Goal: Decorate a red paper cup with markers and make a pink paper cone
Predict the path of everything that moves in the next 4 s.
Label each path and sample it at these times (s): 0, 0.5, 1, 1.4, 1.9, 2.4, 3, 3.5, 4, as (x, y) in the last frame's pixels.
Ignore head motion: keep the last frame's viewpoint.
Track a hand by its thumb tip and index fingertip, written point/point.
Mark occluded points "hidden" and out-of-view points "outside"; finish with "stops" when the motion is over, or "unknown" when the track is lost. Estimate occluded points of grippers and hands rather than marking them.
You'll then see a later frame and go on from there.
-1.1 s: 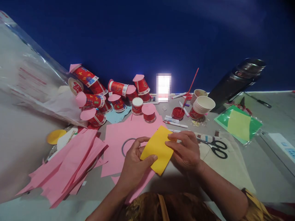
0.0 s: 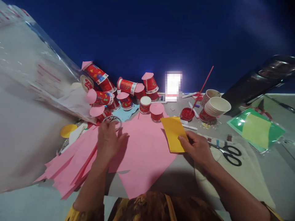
folded yellow paper: (174, 134) (176, 134) (175, 133) (174, 136) (167, 145) (176, 153) stops
pink paper sheet with cut edge: (145, 153) (145, 153) (146, 155) (137, 160) (146, 166) (150, 163) (149, 160) stops
left hand: (126, 132)/(121, 123) (141, 151)/(138, 150) (143, 147)/(140, 145) (136, 150)/(131, 139) (150, 153)/(155, 143) (153, 151)/(154, 144) (152, 146)/(155, 140) (144, 136)/(146, 130) (115, 131)/(115, 131)
right hand: (180, 136)/(180, 140) (180, 136)/(180, 139) (181, 137)/(181, 140) (180, 137)/(178, 132) (170, 146)/(165, 135) (180, 135)/(177, 135) (176, 140)/(173, 142) stops

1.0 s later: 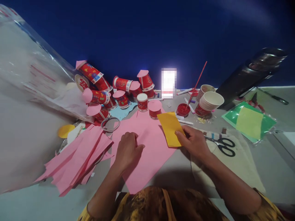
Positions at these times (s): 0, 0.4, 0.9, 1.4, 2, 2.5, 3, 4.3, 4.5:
folded yellow paper: (171, 129) (170, 131) (163, 140) (173, 148) stops
grey metal ring: (111, 125) (111, 125) (111, 125) (111, 125) (111, 125) (111, 125) (111, 124) (154, 144) (153, 143)
pink paper sheet with cut edge: (144, 151) (134, 155) (144, 161) (147, 159) (147, 156) stops
left hand: (141, 144)/(138, 142) (133, 146)/(128, 136) (147, 148)/(152, 139) (150, 146)/(151, 140) (149, 142)/(152, 136) (141, 133)/(143, 127) (113, 129)/(113, 130) (150, 154)/(154, 152) (150, 153)/(155, 151)
right hand: (177, 132)/(177, 135) (177, 132)/(174, 128) (167, 141)/(162, 131) (176, 130)/(173, 131) (172, 135)/(170, 137) (173, 136)/(171, 137) (171, 137)/(170, 138) (178, 131)/(174, 131) (171, 138)/(169, 140)

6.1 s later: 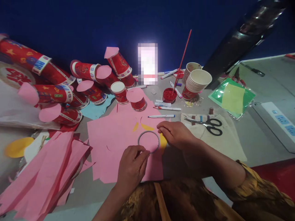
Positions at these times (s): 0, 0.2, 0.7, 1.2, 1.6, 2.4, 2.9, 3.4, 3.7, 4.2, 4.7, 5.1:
left hand: (146, 154)/(150, 152) (146, 154)/(150, 152) (146, 154)/(151, 152) (146, 154)/(151, 152) (143, 154)/(150, 152) (144, 152)/(150, 151) (144, 154)/(151, 151) (144, 154)/(152, 151) (144, 154)/(151, 151) (148, 154)/(146, 143) (142, 153)/(145, 152) (145, 154)/(148, 154)
right hand: (160, 129)/(157, 131) (160, 129)/(156, 131) (160, 129)/(156, 130) (160, 129)/(156, 130) (160, 134)/(158, 138) (162, 132)/(159, 135) (164, 130)/(156, 130) (163, 129)/(157, 132) (163, 129)/(157, 131) (162, 128)/(156, 131) (167, 117)/(164, 115) (165, 119)/(165, 119)

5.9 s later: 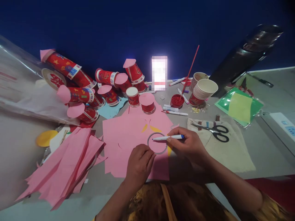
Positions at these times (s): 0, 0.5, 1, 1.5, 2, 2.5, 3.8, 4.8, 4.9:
white marker with blue end: (169, 138) (163, 139) (162, 141) (165, 144) (160, 140) (161, 138) (154, 141) (177, 124) (175, 121)
left hand: (154, 152)/(154, 155) (152, 152)/(155, 154) (152, 153)/(154, 154) (153, 152)/(154, 154) (152, 152)/(154, 155) (152, 152)/(153, 155) (151, 153)/(153, 156) (159, 154)/(152, 135) (159, 153)/(153, 132)
right hand: (168, 139)/(168, 139) (163, 140)/(162, 140) (161, 142)/(161, 142) (165, 145)/(164, 146) (155, 141)/(158, 141) (152, 137)/(160, 138) (154, 143)/(155, 141) (177, 129)/(172, 125) (176, 129)/(172, 124)

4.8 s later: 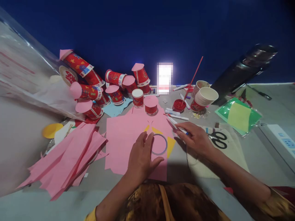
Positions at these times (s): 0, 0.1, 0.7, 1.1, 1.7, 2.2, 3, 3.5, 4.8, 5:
grey metal ring: (158, 144) (159, 143) (125, 128) stops
pink paper sheet with cut edge: (143, 153) (143, 153) (143, 153) (143, 153) (143, 153) (148, 150) (150, 148) (149, 149) (148, 149) (142, 143)
left hand: (159, 155)/(153, 135) (159, 154)/(155, 133) (134, 146)/(128, 138) (139, 146)/(134, 135) (142, 145)/(138, 138) (146, 143)/(144, 132) (145, 136)/(144, 131) (145, 138)/(143, 137) (145, 135)/(140, 138) (138, 130)/(131, 129)
right hand: (178, 131)/(174, 127) (177, 132)/(173, 127) (178, 130)/(175, 131) (178, 130)/(175, 131) (179, 130)/(177, 132) (180, 129)/(179, 132) (181, 128)/(179, 131) (181, 129)/(179, 131) (176, 142)/(175, 145) (176, 142)/(175, 145)

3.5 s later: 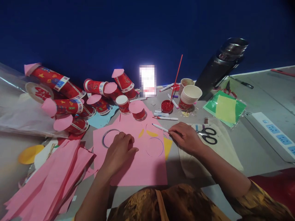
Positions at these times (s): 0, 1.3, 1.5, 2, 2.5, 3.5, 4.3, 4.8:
pink paper sheet with cut edge: (141, 158) (138, 159) (131, 153) (135, 153) (124, 153) (128, 146) (128, 143) (128, 143)
black-handled scissors: (202, 133) (202, 133) (202, 133) (202, 133) (200, 132) (199, 125) (160, 135) (160, 135)
left hand: (135, 147)/(133, 146) (134, 145)/(129, 148) (124, 141)/(118, 141) (129, 138)/(123, 137) (117, 130)/(115, 133) (122, 125)/(118, 128) (117, 128)/(113, 132) (116, 128)/(114, 130)
right hand: (170, 132)/(169, 134) (168, 146)/(167, 149) (168, 146)/(167, 148) (172, 122)/(165, 131) (203, 119)/(204, 124) (194, 134)/(189, 124) (158, 142)/(160, 144) (156, 144)/(160, 144)

